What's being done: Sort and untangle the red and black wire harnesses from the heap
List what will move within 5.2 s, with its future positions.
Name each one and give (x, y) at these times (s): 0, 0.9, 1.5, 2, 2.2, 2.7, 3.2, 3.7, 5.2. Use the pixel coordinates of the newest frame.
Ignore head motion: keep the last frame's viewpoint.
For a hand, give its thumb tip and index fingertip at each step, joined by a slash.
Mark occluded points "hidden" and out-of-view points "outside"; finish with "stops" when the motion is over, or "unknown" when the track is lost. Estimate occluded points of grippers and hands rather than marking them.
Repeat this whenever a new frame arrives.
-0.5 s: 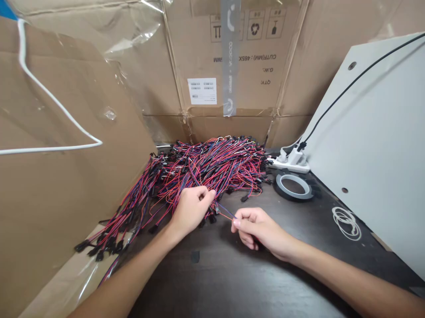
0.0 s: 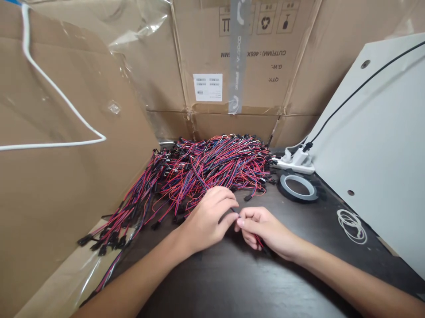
red, blue and black wire harness: (236, 215) (176, 229) (180, 228) (182, 222) (185, 222) (191, 221) (179, 229) (177, 231) (241, 237)
left hand: (236, 214)/(241, 211) (241, 224)/(238, 233) (239, 221)/(242, 229) (238, 214)/(241, 221) (237, 214)/(239, 223) (247, 218)/(245, 225) (244, 222)/(242, 228) (242, 225)/(239, 231) (234, 237)/(246, 241)
right hand: (236, 220)/(239, 231) (239, 219)/(241, 219) (240, 218)/(241, 220) (241, 216)/(240, 213) (243, 217)/(240, 216) (248, 218)/(249, 218) (244, 220)/(244, 224) (245, 228)/(250, 238) (244, 237)/(257, 249)

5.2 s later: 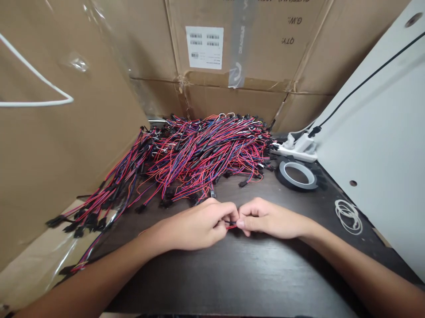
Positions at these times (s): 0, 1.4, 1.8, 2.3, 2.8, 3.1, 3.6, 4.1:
red, blue and black wire harness: (231, 226) (233, 215) stops
left hand: (223, 225)/(236, 230) (227, 216)/(231, 223) (228, 217)/(233, 221) (227, 217)/(233, 223) (228, 217)/(231, 222) (230, 218)/(232, 222) stops
right hand: (234, 227)/(248, 239) (238, 214)/(239, 223) stops

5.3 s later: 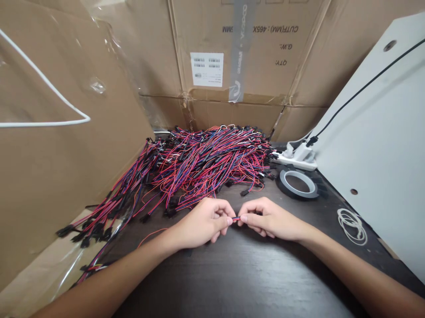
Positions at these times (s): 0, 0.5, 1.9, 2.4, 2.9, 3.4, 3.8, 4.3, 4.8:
left hand: (234, 219)/(234, 225) (233, 221)/(232, 227) (230, 222)/(230, 227) (231, 223)/(231, 227) (238, 222)/(233, 222) (238, 228)/(232, 227) (231, 224)/(231, 228) stops
right hand: (240, 220)/(242, 228) (239, 223)/(242, 231) (237, 223)/(239, 234) (238, 222)/(237, 233) (236, 219)/(239, 232) (238, 227)/(237, 238) stops

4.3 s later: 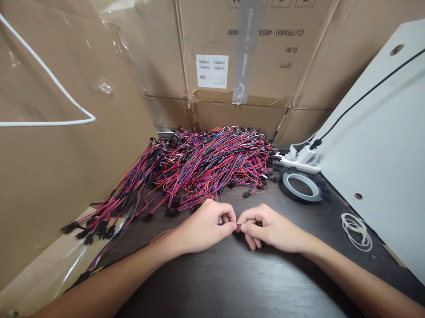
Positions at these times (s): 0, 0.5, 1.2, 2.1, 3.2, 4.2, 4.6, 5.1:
red, blue and black wire harness: (238, 227) (237, 227) (159, 237) (160, 237) (159, 237) (160, 235) stops
right hand: (239, 229)/(243, 240) (238, 229)/(242, 240) (237, 229)/(240, 239) (237, 228)/(241, 238) (238, 229)/(244, 240) (238, 225)/(242, 237) (238, 222)/(241, 235) (237, 219)/(242, 233)

